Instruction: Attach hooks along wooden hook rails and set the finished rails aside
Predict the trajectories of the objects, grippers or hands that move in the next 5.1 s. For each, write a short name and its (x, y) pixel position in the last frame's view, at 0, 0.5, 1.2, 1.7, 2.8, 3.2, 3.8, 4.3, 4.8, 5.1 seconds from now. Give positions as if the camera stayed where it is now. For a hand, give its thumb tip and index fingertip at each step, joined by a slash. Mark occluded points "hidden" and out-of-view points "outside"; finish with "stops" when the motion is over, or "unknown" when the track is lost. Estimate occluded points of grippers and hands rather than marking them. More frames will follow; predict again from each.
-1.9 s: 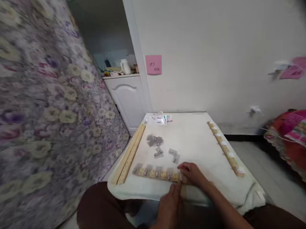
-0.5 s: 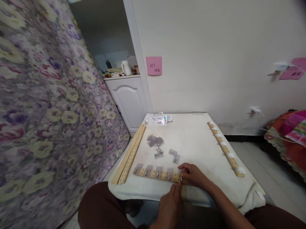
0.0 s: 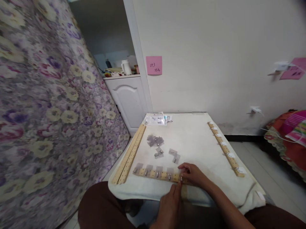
clear adhesive hook: (176, 159) (176, 159) (176, 159) (176, 159) (189, 160) (192, 164) (199, 176) (197, 177) stops
left hand: (179, 199)/(181, 182) (177, 199)/(181, 183) (177, 199)/(181, 183) (173, 169)/(175, 168) (183, 161)/(185, 162) (189, 169)/(189, 170) (196, 207)/(200, 204) (193, 203)/(198, 202) (192, 204)/(195, 187) (192, 204)/(195, 186)
right hand: (184, 176)/(179, 170) (182, 177)/(179, 170) (185, 170)/(181, 168) (188, 166)/(186, 165) (193, 158)/(191, 157) (194, 162)/(191, 158) (199, 172)/(194, 170) (196, 173)/(191, 171) stops

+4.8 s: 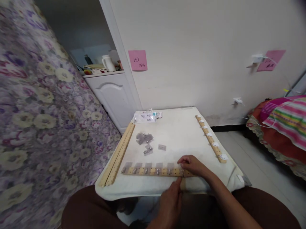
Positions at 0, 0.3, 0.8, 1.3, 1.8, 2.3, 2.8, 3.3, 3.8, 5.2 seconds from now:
clear adhesive hook: (162, 148) (162, 148) (162, 148) (162, 148) (162, 148) (162, 148) (162, 148) (162, 148) (162, 148) (183, 160)
left hand: (179, 196)/(182, 179) (179, 195)/(182, 178) (179, 195)/(182, 177) (180, 195)/(182, 177) (180, 194)/(182, 177) (180, 194)/(182, 177) (180, 193)/(183, 177) (179, 193)/(182, 178) (157, 153)/(160, 152) (175, 160)/(180, 163)
right hand: (183, 166)/(179, 165) (183, 166)/(178, 165) (183, 167)/(178, 165) (183, 166)/(178, 165) (182, 169)/(178, 165) (182, 170)/(179, 165) (182, 170)/(179, 165) (184, 163)/(180, 161) (188, 151)/(186, 150) (188, 151)/(186, 155)

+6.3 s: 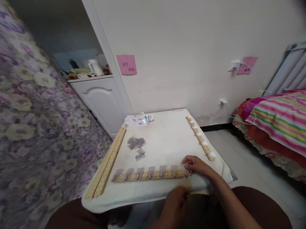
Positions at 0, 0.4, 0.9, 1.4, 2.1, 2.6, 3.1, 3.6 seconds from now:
left hand: (184, 202)/(190, 196) (183, 201)/(185, 181) (185, 197)/(185, 177) (187, 196)/(186, 176) (186, 196)/(186, 176) (183, 195)/(186, 176) (185, 196)/(186, 177) (171, 212)/(174, 204)
right hand: (187, 168)/(184, 166) (187, 168)/(185, 165) (187, 168)/(185, 165) (187, 168)/(185, 165) (188, 169)/(186, 165) (187, 169)/(185, 166) (192, 168)/(189, 166) (193, 178)/(191, 173)

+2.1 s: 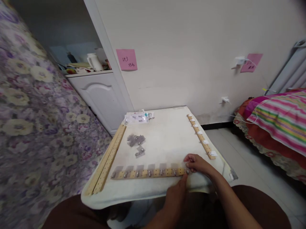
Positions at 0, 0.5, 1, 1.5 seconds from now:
left hand: (186, 194)/(186, 174) (183, 193)/(186, 174) (184, 194)/(186, 175) (171, 210)/(174, 202)
right hand: (188, 167)/(186, 164) (187, 167)/(186, 164) (192, 167)/(190, 164) (193, 176)/(191, 171)

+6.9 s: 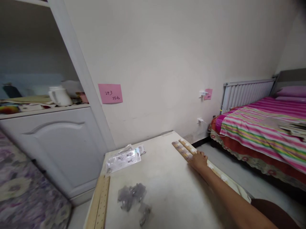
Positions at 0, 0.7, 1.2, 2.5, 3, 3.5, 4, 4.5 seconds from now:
wooden rail with clear hooks: (188, 156) (197, 169) stops
perforated wooden rail: (103, 207) (103, 207) (103, 207) outside (158, 211) outside outside outside
right hand: (192, 160)/(194, 156) outside outside outside outside outside outside outside/(196, 225)

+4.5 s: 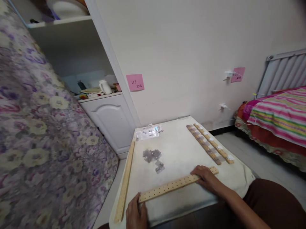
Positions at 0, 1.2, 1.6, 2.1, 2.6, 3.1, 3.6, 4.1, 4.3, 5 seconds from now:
clear adhesive hook: (159, 164) (160, 166) (161, 168) (153, 193) (156, 204) (148, 199) stops
left hand: (143, 203)/(139, 194) (141, 207)/(139, 198) (140, 209)/(138, 200) (150, 200)/(155, 202) (151, 207)/(154, 216) (138, 214)/(138, 210) (141, 209)/(141, 203) (142, 208)/(142, 203) (142, 208)/(142, 203) (143, 207)/(145, 204)
right hand: (199, 181)/(192, 177) (164, 168)/(164, 169) (164, 170)/(165, 171) (158, 200)/(158, 201) (155, 195)/(153, 192) (147, 190)/(146, 191) (147, 190)/(145, 191) (146, 192)/(146, 191) (145, 194)/(145, 191) (146, 197)/(146, 191)

